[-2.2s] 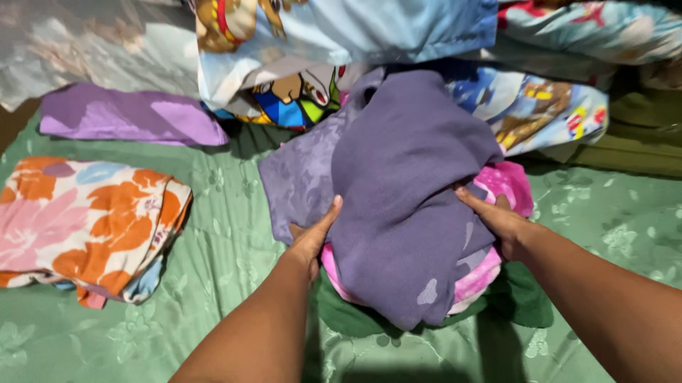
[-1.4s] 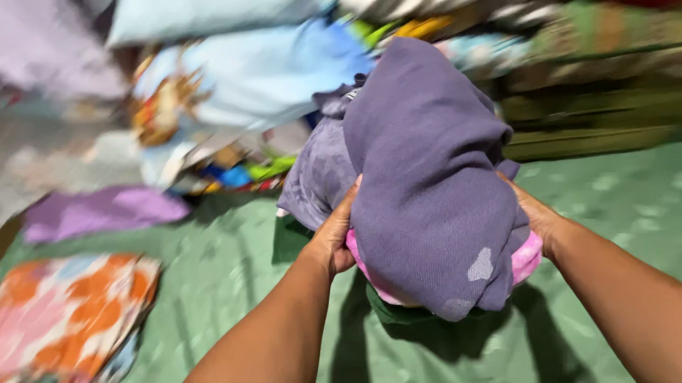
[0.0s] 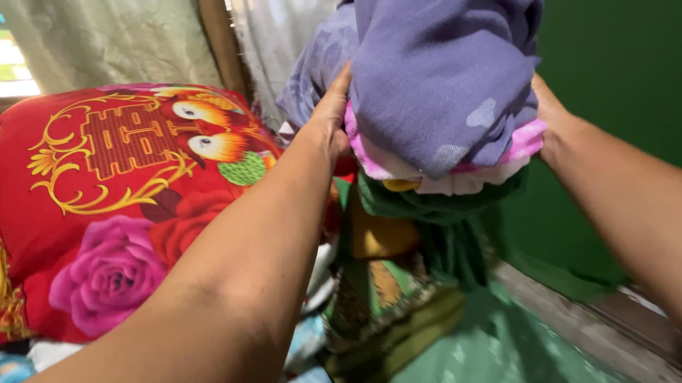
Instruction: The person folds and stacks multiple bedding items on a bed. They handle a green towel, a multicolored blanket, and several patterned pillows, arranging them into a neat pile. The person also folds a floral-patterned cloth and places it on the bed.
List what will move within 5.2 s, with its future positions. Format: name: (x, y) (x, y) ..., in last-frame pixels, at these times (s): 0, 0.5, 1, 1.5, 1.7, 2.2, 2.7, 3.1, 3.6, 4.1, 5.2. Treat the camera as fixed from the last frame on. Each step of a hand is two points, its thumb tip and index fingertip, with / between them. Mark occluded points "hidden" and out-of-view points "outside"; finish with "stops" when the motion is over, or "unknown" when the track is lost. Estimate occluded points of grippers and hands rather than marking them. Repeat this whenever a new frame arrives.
bundle of purple, pink and green blankets: (437, 106) (395, 134) (408, 121) (405, 139) (402, 137) (406, 140) stops
left hand: (351, 56)/(387, 81) (329, 118)/(336, 145) (334, 52)/(302, 43) (366, 122)/(328, 109) (345, 130)/(311, 119) (336, 144)/(310, 129) (259, 303)/(183, 298) unknown
right hand: (500, 57)/(477, 71) (424, 86)/(418, 97) (436, 70)/(445, 76) (406, 103)/(403, 85) (398, 104)/(388, 93) (396, 109)/(388, 101) (325, 183)/(327, 124) outside unknown

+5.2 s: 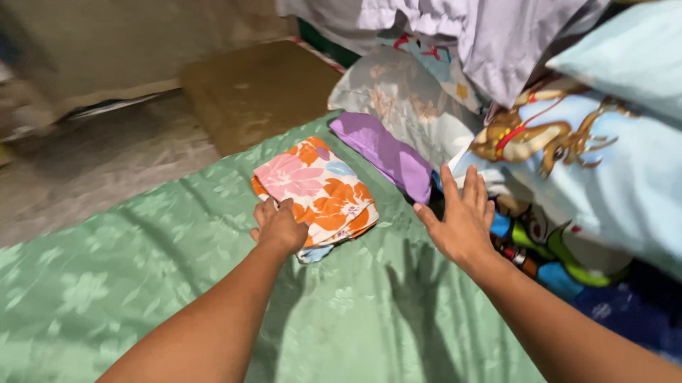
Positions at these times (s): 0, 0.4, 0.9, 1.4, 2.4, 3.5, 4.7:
orange and pink floral cloth: (315, 196) (319, 197) (309, 200) (378, 323) outside outside hidden
left hand: (307, 228)/(289, 201) (318, 233)/(312, 218) (330, 234)/(334, 233) outside outside outside unknown
right hand: (417, 211)/(447, 168) (400, 251)/(438, 216) (426, 323)/(478, 303) outside outside outside unknown

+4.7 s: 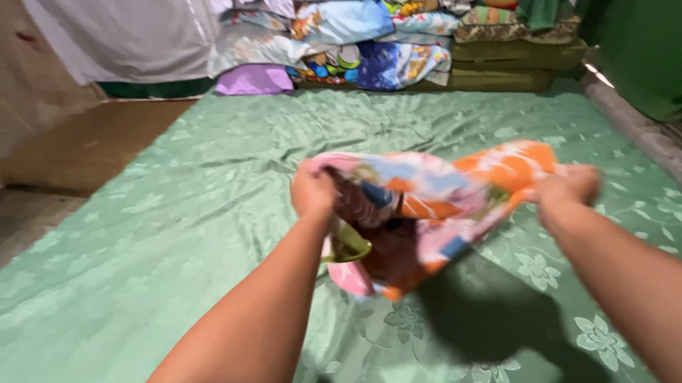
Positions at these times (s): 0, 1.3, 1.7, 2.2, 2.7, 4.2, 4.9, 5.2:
orange and pink floral cloth: (426, 213) (378, 261) (365, 253) (354, 244) (369, 242) (354, 236) (370, 229) (377, 242)
left hand: (318, 169)/(316, 165) (253, 209)/(240, 202) (343, 247)/(342, 248) (353, 209)/(354, 216) (336, 132)/(340, 129) (334, 166)/(334, 177) (297, 123)/(301, 121) (301, 164)/(307, 162)
right hand: (534, 169)/(541, 162) (421, 246)/(423, 254) (406, 243)/(411, 236) (402, 269)/(413, 252) (375, 188)/(368, 183) (366, 161)/(359, 168) (436, 224)/(442, 222) (417, 163)/(410, 172)

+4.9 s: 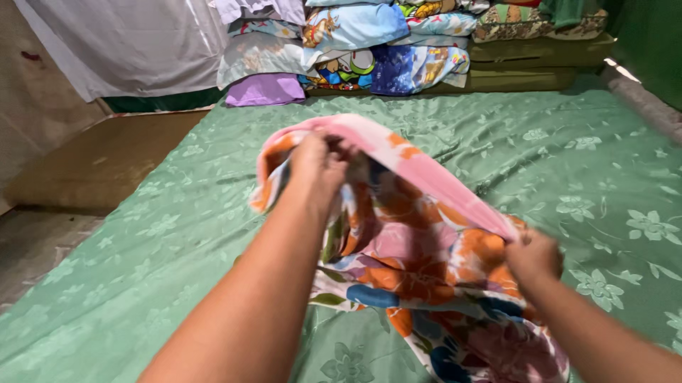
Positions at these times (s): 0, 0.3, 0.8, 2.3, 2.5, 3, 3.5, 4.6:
orange and pink floral cloth: (416, 250) (427, 266) (431, 267) (363, 214) (350, 207) (336, 212) (345, 202) (363, 248)
left hand: (328, 130)/(331, 127) (332, 176)/(338, 173) (423, 221)/(416, 211) (254, 162)/(257, 158) (238, 165)/(237, 164) (263, 232)/(268, 240) (258, 169)/(266, 175) (320, 270)/(311, 258)
right hand: (492, 244)/(497, 240) (478, 177)/(466, 187) (450, 172)/(439, 180) (404, 144)/(408, 140) (358, 142)/(367, 130) (323, 211)/(327, 209) (341, 179)/(341, 183) (490, 280)/(486, 260)

